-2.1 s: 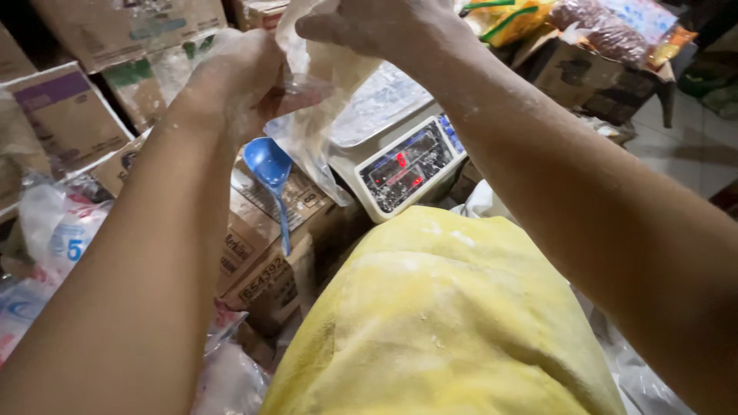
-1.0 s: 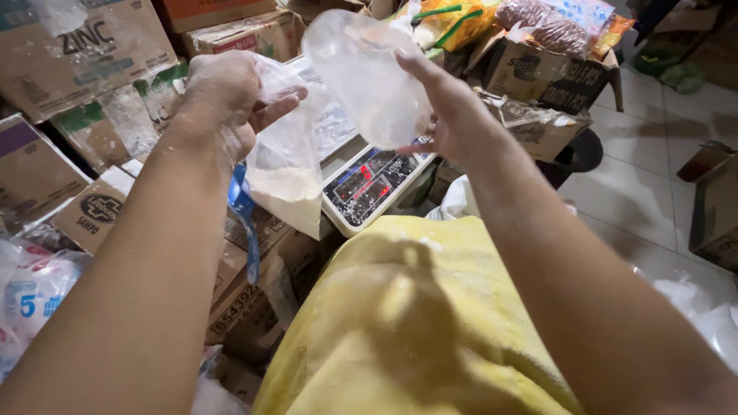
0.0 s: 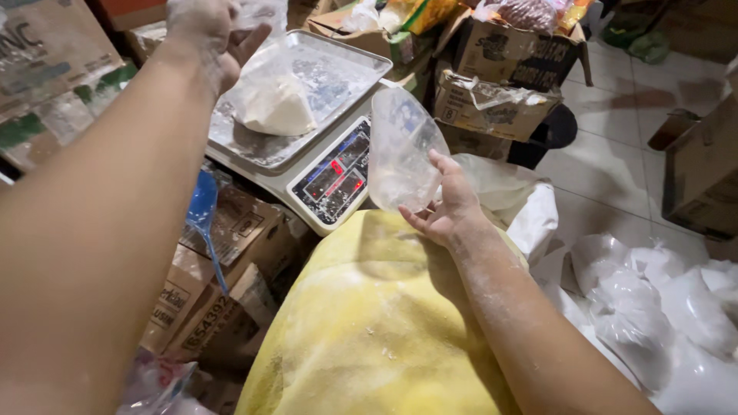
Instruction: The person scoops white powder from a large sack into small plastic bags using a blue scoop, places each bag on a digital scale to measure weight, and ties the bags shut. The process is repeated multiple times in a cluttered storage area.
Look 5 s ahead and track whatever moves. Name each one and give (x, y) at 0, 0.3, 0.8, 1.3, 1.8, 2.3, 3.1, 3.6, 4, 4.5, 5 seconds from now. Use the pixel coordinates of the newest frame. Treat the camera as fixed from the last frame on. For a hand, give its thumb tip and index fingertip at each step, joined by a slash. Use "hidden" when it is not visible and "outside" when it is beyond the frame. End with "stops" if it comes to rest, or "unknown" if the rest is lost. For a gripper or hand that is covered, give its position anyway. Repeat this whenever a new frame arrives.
clear plastic bag of white powder: (271, 86) (282, 102) stops
translucent plastic scoop: (406, 150) (433, 144) (496, 158) (511, 182) (492, 203) hidden hidden (455, 213) (480, 217) (501, 202) (492, 138)
left hand: outside (287, 28)/(232, 9) (454, 134)/(447, 112) (463, 158)/(460, 149) (449, 189)/(426, 172) (439, 191)/(426, 188) (439, 171)/(436, 169) (439, 168)/(432, 163) (462, 166)/(443, 155) (471, 147)/(455, 142) (447, 108)/(421, 100)
right hand: (435, 151)/(427, 166) (460, 148)/(450, 165) (521, 162)/(514, 175) (533, 187)/(538, 200) (492, 204)/(537, 179) (474, 206)/(518, 195) (441, 216)/(450, 208) (451, 215)/(448, 217) (491, 224)/(491, 215) (537, 203)/(533, 198) (529, 128)/(520, 130)

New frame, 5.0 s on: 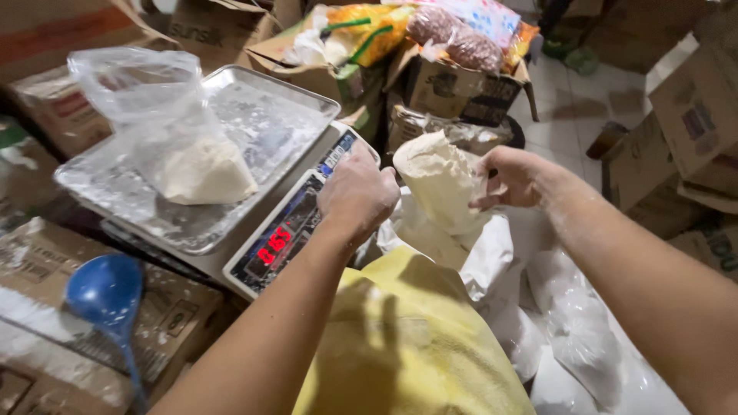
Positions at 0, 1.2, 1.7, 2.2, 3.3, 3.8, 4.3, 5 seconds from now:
clear plastic bag of white powder: (179, 144) (188, 147) (184, 136) (176, 136) (170, 121) stops
translucent plastic scoop: (442, 182) (242, 13) (246, 15) (250, 17) (313, 55) (247, 24) outside (361, 150)
left hand: (391, 169)/(364, 158) (147, 54)/(151, 43) (136, 41)/(140, 37) (126, 47)/(141, 41) (60, 87)/(69, 70) (136, 109)/(106, 89) (139, 108)/(103, 88) (261, 201)/(261, 191)
right hand: (478, 173)/(469, 173) outside unknown

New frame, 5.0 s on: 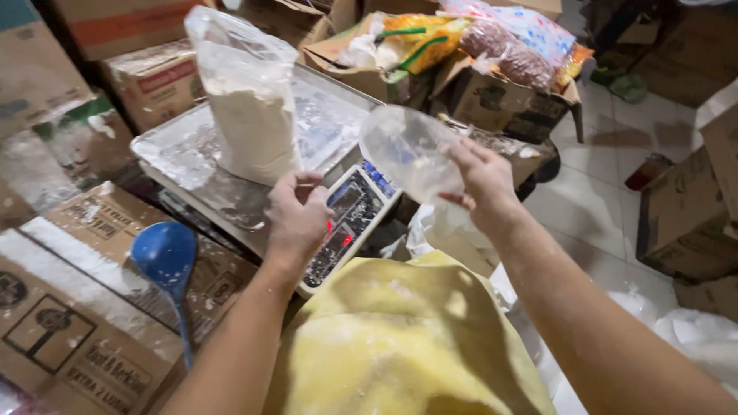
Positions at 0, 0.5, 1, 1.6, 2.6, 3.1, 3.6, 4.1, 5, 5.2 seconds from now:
translucent plastic scoop: (412, 152) (487, 238) (475, 256) (453, 276) (485, 260) (472, 130) outside (319, 1) (406, 127) (426, 165)
left hand: (320, 189)/(319, 181) (398, 258)/(392, 252) (407, 250)/(402, 250) (397, 247)/(393, 247) (409, 261)/(407, 261) (396, 249)/(395, 228) (283, 164)/(239, 135) (253, 163)/(196, 121) (262, 203)/(232, 180) (272, 210)/(247, 184)
right hand: (447, 148)/(455, 136) (510, 234)/(539, 232) (468, 262)/(502, 235) (449, 265)/(464, 248) (513, 266)/(508, 261) (510, 131)/(500, 126) outside outside (440, 128)/(450, 128) (456, 169)/(463, 168)

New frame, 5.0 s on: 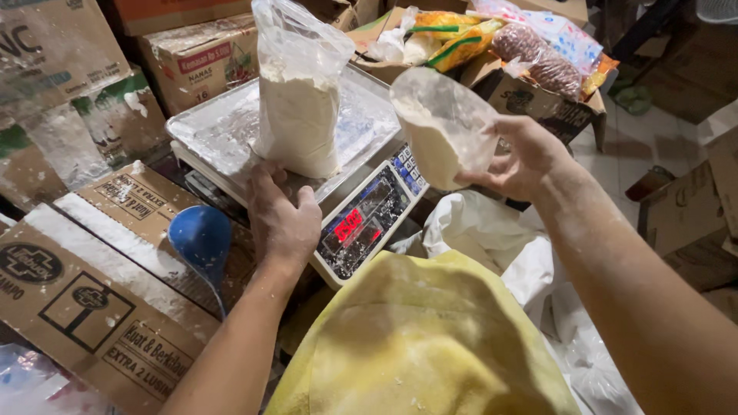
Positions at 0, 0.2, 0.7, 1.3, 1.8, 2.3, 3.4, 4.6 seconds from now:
clear plastic bag of white powder: (297, 98) (297, 98) (297, 98) (297, 98) (297, 98) (297, 98) (303, 74) (276, 89)
translucent plastic scoop: (444, 127) (456, 165) (437, 217) (126, 252) (50, 241) outside stops
left hand: (305, 188)/(280, 164) (314, 196)/(292, 169) (342, 185)/(335, 189) (59, 195)/(58, 203) outside outside outside outside
right hand: (484, 132)/(488, 131) (491, 172)/(493, 172) (470, 220)/(469, 221) (250, 237)/(250, 235) (286, 256)/(277, 252) (293, 178)/(286, 162) outside (288, 90)/(287, 48)

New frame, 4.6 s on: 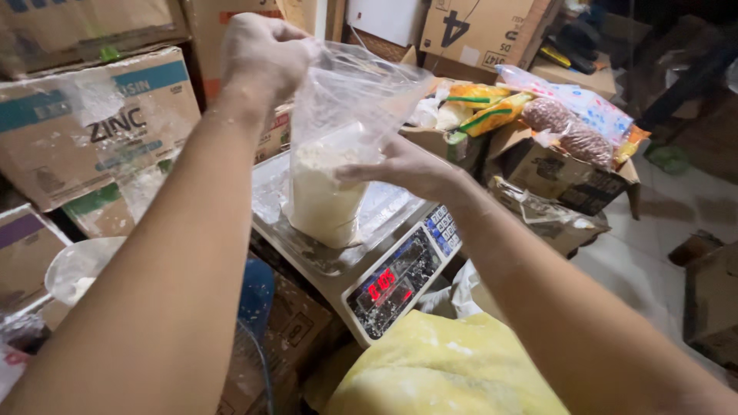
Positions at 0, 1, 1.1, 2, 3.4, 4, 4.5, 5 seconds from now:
clear plastic bag of white powder: (332, 167) (341, 195) (339, 195) (337, 214) (343, 195) (355, 198) (350, 211) (358, 221)
left hand: (319, 43)/(314, 43) (344, 136)/(352, 150) (339, 134)/(346, 144) (369, 122)/(367, 136) (379, 90)/(378, 80) (365, 151)/(377, 165) (373, 157)/(373, 174) (393, 172)/(382, 184)
right hand: (345, 174)/(344, 135) (378, 108)/(377, 70) (383, 123)/(381, 87) (377, 124)/(354, 116) (345, 151)/(352, 163) (376, 76)/(381, 36) (386, 160)/(383, 145) (444, 172)/(434, 191)

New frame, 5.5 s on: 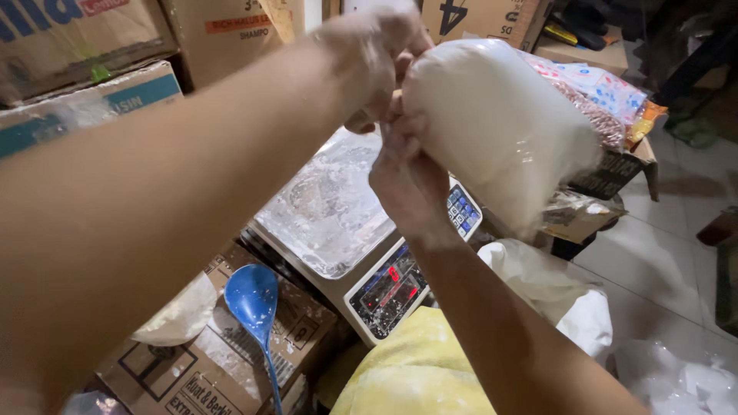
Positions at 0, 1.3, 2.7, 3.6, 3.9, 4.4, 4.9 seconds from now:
clear plastic bag of white powder: (502, 127) (348, 229) (332, 234) (341, 227) (342, 226) (345, 233) (340, 222)
left hand: (440, 58)/(440, 67) (353, 161)/(351, 158) (319, 163)/(301, 146) (342, 178)/(339, 173) (331, 162)/(333, 167) (352, 151)/(350, 155) (350, 161)/(359, 164)
right hand: (402, 115)/(389, 115) (364, 141)/(357, 152) (332, 165)/(354, 140) (354, 179)/(353, 139) (352, 182)/(350, 167) (356, 165)/(366, 169) (355, 147)/(360, 160)

